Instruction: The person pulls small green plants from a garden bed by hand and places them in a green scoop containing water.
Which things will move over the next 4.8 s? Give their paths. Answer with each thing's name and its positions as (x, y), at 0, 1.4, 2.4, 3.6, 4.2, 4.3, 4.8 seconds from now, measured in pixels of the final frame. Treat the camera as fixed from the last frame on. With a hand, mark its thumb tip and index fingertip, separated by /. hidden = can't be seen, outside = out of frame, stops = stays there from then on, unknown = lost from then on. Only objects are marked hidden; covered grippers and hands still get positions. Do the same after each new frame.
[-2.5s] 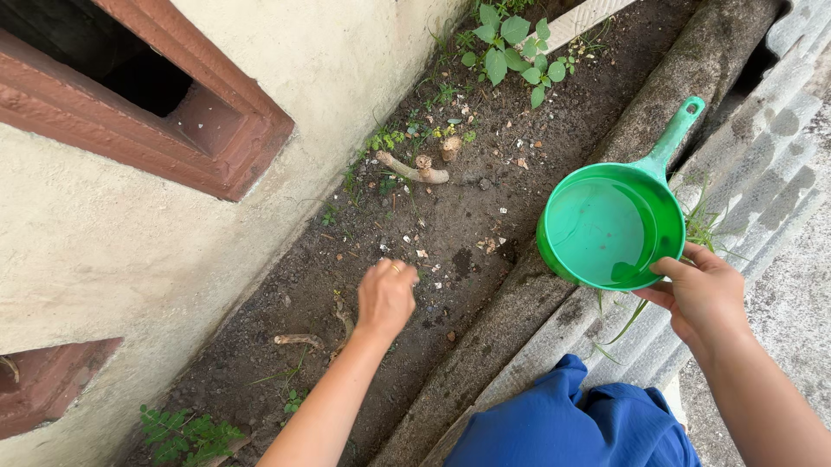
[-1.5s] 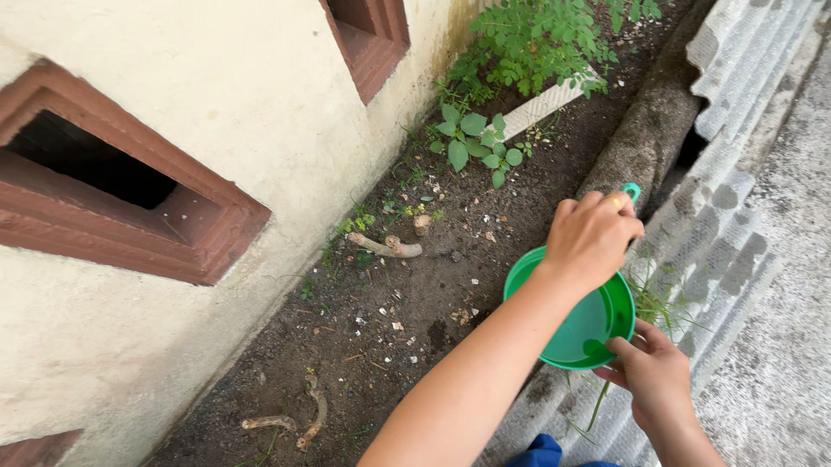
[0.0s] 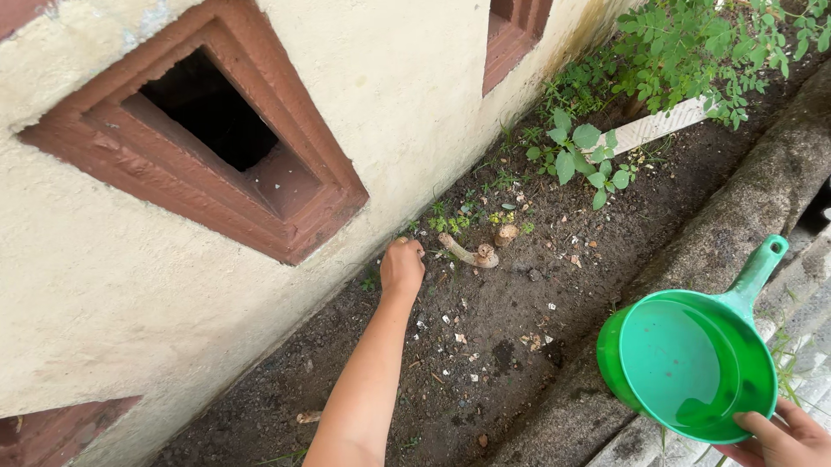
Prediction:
green plastic scoop: (691, 363) (689, 371) (685, 368) (670, 341) (662, 342) (653, 347) (617, 342)
left hand: (415, 254)/(419, 252) (394, 257)/(391, 249) (424, 259)/(412, 243) outside (382, 302)/(367, 296) (371, 297)/(360, 289) (368, 268)/(369, 272)
right hand: (740, 415)/(747, 398) (740, 425)/(750, 403) (735, 420)/(742, 398) (738, 395)/(732, 377) (724, 387)/(714, 363) (712, 392)/(702, 359) (680, 381)/(669, 348)

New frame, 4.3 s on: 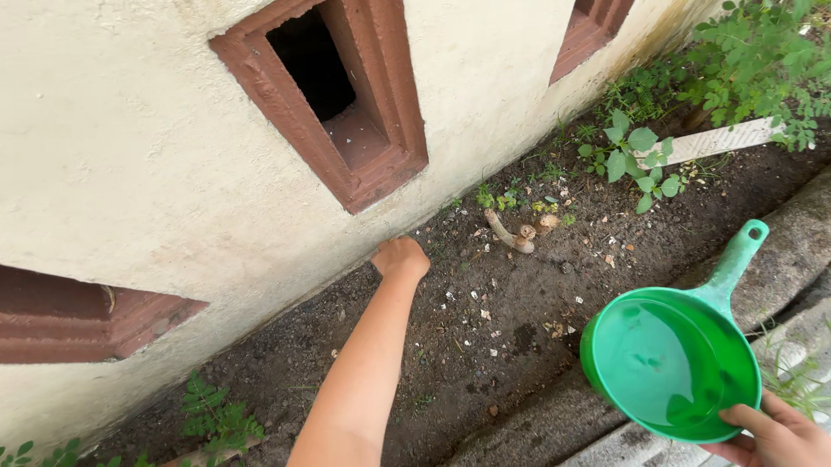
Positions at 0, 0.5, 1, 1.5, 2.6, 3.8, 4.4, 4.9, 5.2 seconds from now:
green plastic scoop: (674, 363) (639, 350) (646, 345) (715, 289) (658, 333) (651, 239) (486, 321) (381, 368) (363, 393)
left hand: (416, 260)/(406, 251) (414, 236)/(414, 241) (453, 291)/(452, 299) (551, 388)/(551, 370) (430, 237)/(430, 241) (711, 430)/(690, 409) (315, 458)/(294, 439) (299, 451)/(304, 451) outside/(298, 466)
right hand: (725, 413)/(721, 383) (695, 395)/(690, 366) (705, 392)/(697, 370) (776, 347)/(764, 328) (709, 377)/(703, 358) (700, 312)/(691, 294) (548, 362)/(535, 334) (437, 407)/(432, 364) (417, 428)/(415, 381)

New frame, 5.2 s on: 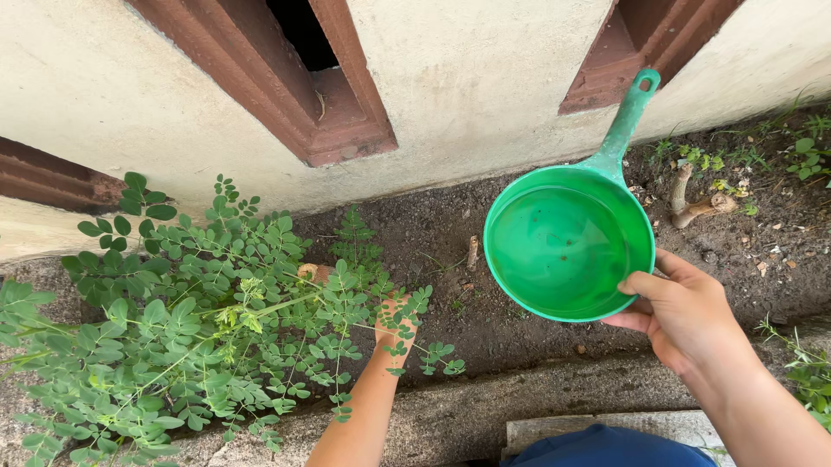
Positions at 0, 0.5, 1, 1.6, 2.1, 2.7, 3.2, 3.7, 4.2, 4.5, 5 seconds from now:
green plastic scoop: (570, 241) (575, 238) (563, 247) (564, 248) (573, 242) (586, 239) (588, 243) (594, 242) (599, 239) (614, 243) (641, 252)
left hand: (403, 311)/(406, 311) (413, 333)/(411, 331) (418, 331)/(418, 332) (408, 342)/(406, 340) (463, 315)/(450, 297) (466, 296)/(463, 297) (456, 288)/(455, 289) (430, 268)/(432, 270) (484, 309)/(473, 291) (493, 310)/(489, 308) (520, 319)/(514, 320)
right hand: (625, 279)/(622, 250) (630, 276)/(627, 248) (619, 283)/(616, 249) (621, 282)/(616, 251) (627, 277)/(624, 248) (642, 276)/(638, 247) (644, 278)/(639, 249) (651, 276)/(646, 246) (659, 275)/(653, 243) (673, 281)/(667, 250) (701, 294)/(694, 264)

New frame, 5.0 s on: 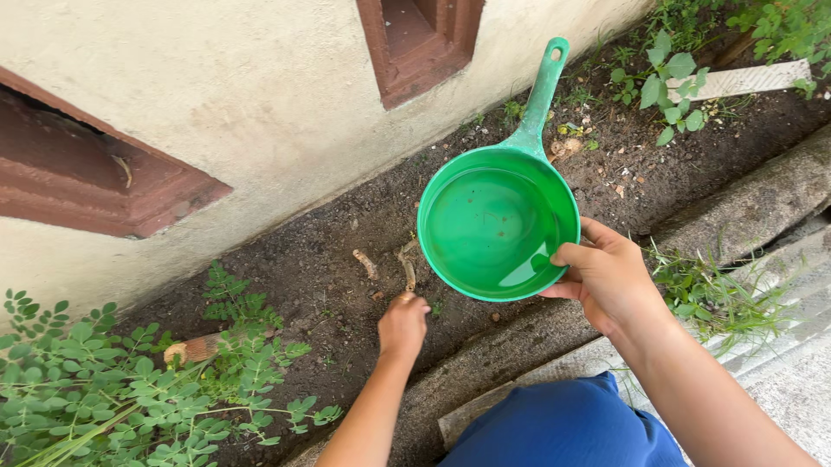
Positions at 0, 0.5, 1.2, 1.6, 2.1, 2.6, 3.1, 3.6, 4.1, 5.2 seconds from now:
green plastic scoop: (499, 223) (622, 187) (792, 193) (696, 229) (663, 284) (687, 257) (685, 276) (682, 278) (695, 260) (666, 302)
left hand: (428, 307)/(423, 310) (548, 282)/(537, 280) (611, 317)/(606, 296) (473, 319)/(466, 306) (526, 197)/(524, 184) (577, 123)/(579, 101) (544, 112)/(543, 113) (549, 114)/(544, 107) (544, 108)/(535, 108) (584, 101)/(577, 95)
right hand: (556, 253)/(548, 222) (689, 232)/(675, 206) outside (748, 283)/(741, 258) (703, 337)/(701, 321) (709, 302)/(711, 292) (708, 320)/(709, 315) (707, 318)/(708, 313) (716, 300)/(719, 292) (685, 344)/(700, 335)

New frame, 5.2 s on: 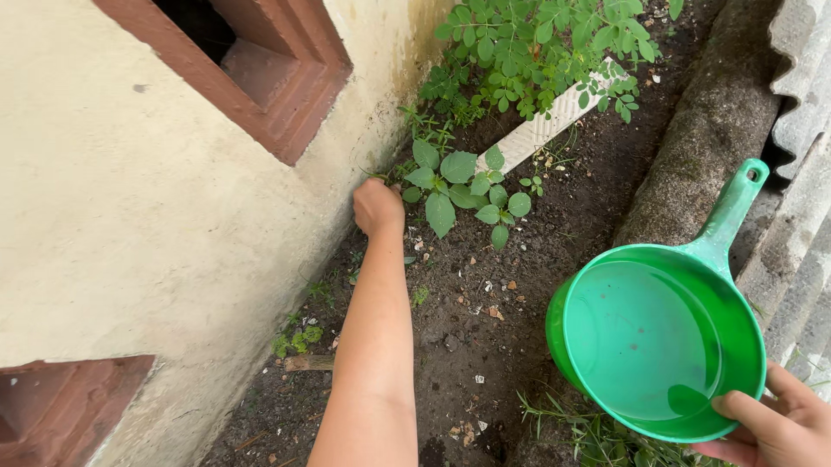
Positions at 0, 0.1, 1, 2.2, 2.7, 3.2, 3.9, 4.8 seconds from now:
green plastic scoop: (658, 341) (663, 343) (656, 342) (638, 321) (635, 322) (632, 322) (637, 321) outside
broad-leafed green weed: (454, 187) (454, 187) (454, 187) (511, 184) (510, 156) (488, 162) (477, 106) (564, 294)
left hand: (395, 188)/(386, 186) (394, 189)/(388, 192) (412, 187)/(413, 177) (487, 218)/(483, 193) (486, 184)/(484, 181) (457, 186)/(454, 171) (481, 135)/(479, 128) (548, 325)/(546, 323)
right hand: (723, 402)/(729, 361) (726, 405)/(729, 359) (719, 400)/(724, 360) (706, 365)/(713, 336) (704, 367)/(705, 338) (696, 371)/(703, 338) (701, 371)/(710, 338) outside

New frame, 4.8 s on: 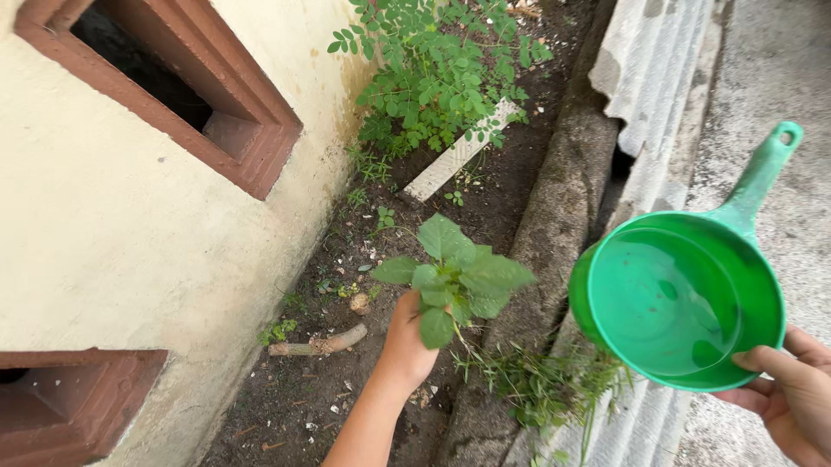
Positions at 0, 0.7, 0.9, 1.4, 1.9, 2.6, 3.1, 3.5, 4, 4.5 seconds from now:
green plastic scoop: (680, 301) outside outside (658, 380) (518, 419) (489, 466) (448, 415) (561, 369) outside outside
broad-leafed green weed: (451, 276) (564, 325) stops
left hand: (453, 303)/(456, 304) (548, 390)/(521, 345) (544, 427)/(556, 349) (578, 442)/(524, 369) outside/(433, 416) outside/(414, 440) outside/(376, 418) (519, 450)/(477, 375) (575, 315)/(523, 298) (610, 355)/(580, 316)
right hand: (741, 356)/(734, 327) outside outside (737, 429)/(721, 397) (599, 445)/(606, 387) (406, 413)/(403, 412) (509, 461)/(559, 391) (645, 424)/(610, 363) outside outside

